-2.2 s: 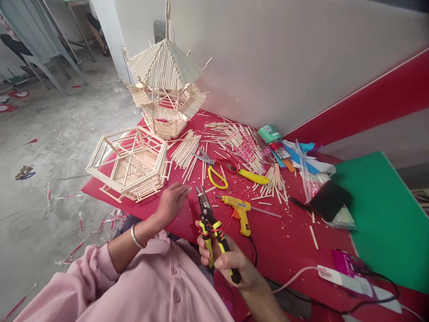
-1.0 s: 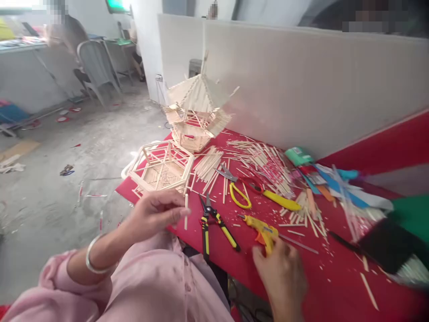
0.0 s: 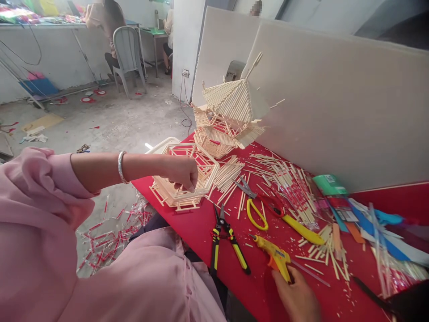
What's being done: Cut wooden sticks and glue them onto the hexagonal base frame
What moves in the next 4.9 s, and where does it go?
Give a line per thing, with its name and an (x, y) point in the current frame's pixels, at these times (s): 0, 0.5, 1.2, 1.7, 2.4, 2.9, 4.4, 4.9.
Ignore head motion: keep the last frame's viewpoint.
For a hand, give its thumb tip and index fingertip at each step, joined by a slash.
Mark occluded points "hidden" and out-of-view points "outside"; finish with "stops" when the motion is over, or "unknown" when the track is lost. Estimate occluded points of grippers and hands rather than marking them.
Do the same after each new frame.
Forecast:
yellow hot glue gun: (276, 255) (277, 255) (249, 220) (211, 192) (219, 193) (237, 195) (246, 198) (240, 198)
short wooden stick: (191, 195) (191, 194) (189, 193) (181, 191) (184, 193) (187, 194) stops
left hand: (189, 190)/(189, 193) (190, 189)/(187, 193) (191, 186)/(187, 187) (184, 183)/(186, 183) (187, 185)/(187, 189) (189, 187)/(187, 191) (191, 191)/(190, 195) (190, 190)/(189, 194)
right hand: (275, 266)/(278, 265) (276, 267)/(279, 266) (231, 231)/(246, 235) (215, 203)/(222, 207) (222, 203)/(229, 211) (234, 204)/(243, 210) (240, 206)/(250, 212) (235, 206)/(245, 212)

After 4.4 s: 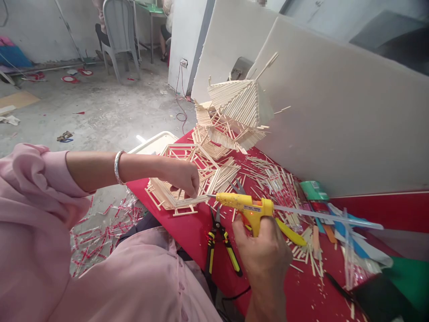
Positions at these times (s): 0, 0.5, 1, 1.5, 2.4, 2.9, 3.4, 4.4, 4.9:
yellow hot glue gun: (251, 209) (246, 209) (244, 209) (236, 209) (255, 211) (254, 214) (251, 216) (245, 215) (246, 215)
right hand: (241, 214)/(251, 221) (237, 214)/(246, 221) (240, 215)/(246, 221) (236, 216)/(239, 220) (234, 213)/(251, 221) (232, 219)/(249, 223) (240, 222)/(243, 226) stops

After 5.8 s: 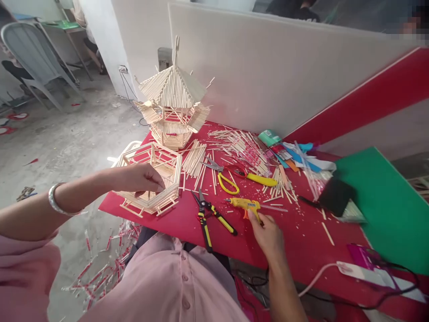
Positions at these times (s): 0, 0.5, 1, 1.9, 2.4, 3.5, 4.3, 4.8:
yellow hot glue gun: (249, 207) (256, 216) stops
long wooden stick: hidden hidden hidden (204, 177) (207, 162) (183, 149) (183, 151) (202, 214)
left hand: (162, 191)/(160, 197) (161, 192)/(157, 197) (161, 192)/(160, 197) (161, 193)/(159, 199) (160, 193)/(159, 198) (160, 192)/(156, 199) (155, 180)/(159, 185) unknown
right hand: (250, 210)/(250, 219) (216, 190)/(215, 191) (221, 194)/(222, 196) (215, 167)/(211, 169) (202, 163)/(199, 170) (175, 155)/(172, 166) (177, 156)/(172, 163) (205, 200)/(199, 212)

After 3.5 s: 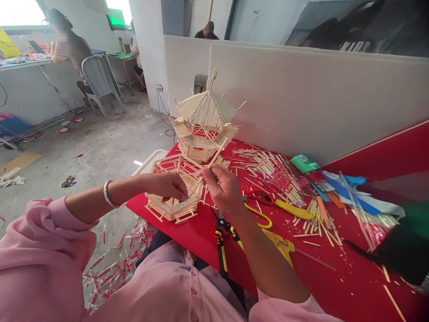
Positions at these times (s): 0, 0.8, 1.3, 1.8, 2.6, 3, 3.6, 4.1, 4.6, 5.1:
long wooden stick: (212, 164) (212, 166) (222, 231) (216, 221) (227, 209) (226, 221) (189, 210) stops
left hand: (183, 200)/(179, 206) (181, 188)/(183, 193) unknown
right hand: (204, 168)/(199, 178) (206, 169)/(200, 175) (227, 217)/(219, 229) (221, 204)/(217, 214) (231, 201)/(224, 202) (210, 228)/(202, 226) (205, 221)/(202, 216) (197, 214)/(197, 211) stops

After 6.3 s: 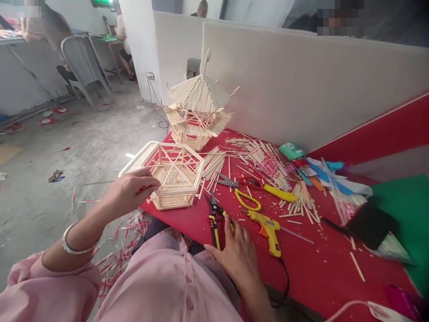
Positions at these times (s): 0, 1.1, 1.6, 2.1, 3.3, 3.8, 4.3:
black and yellow cutting pliers: (217, 216) (230, 216) (223, 215) (198, 230) hidden (238, 251) (244, 243)
long wooden stick: (179, 191) (178, 191) (178, 191) (178, 178) (243, 220) (235, 212) (228, 207)
left hand: (155, 185)/(160, 189) (155, 185)/(162, 191) (156, 186)/(161, 192) (156, 183)/(162, 186) (231, 230)/(213, 239) (225, 222)/(219, 227) (231, 209)/(227, 188)
right hand: (208, 242)/(224, 214) (240, 235)/(210, 209) (226, 242)/(204, 212) (194, 265)/(183, 234) unknown

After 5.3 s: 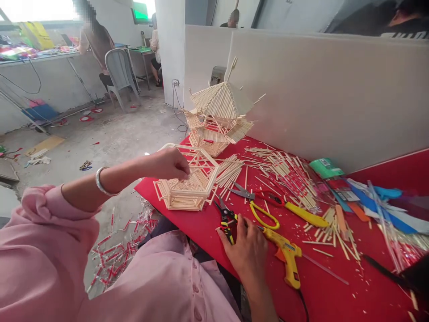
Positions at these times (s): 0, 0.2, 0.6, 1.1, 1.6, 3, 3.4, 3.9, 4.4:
long wooden stick: (188, 179) (186, 188) (187, 191) (188, 192) stops
left hand: (185, 177)/(184, 182) (186, 179)/(185, 185) (185, 184)/(184, 192) (187, 186)/(186, 194) (187, 186)/(187, 194) stops
right hand: (221, 227)/(239, 214) (225, 227)/(242, 215) (224, 225)/(234, 211) (223, 226)/(233, 213) (223, 227)/(232, 213) (206, 212)/(212, 192) (204, 209)/(210, 189) stops

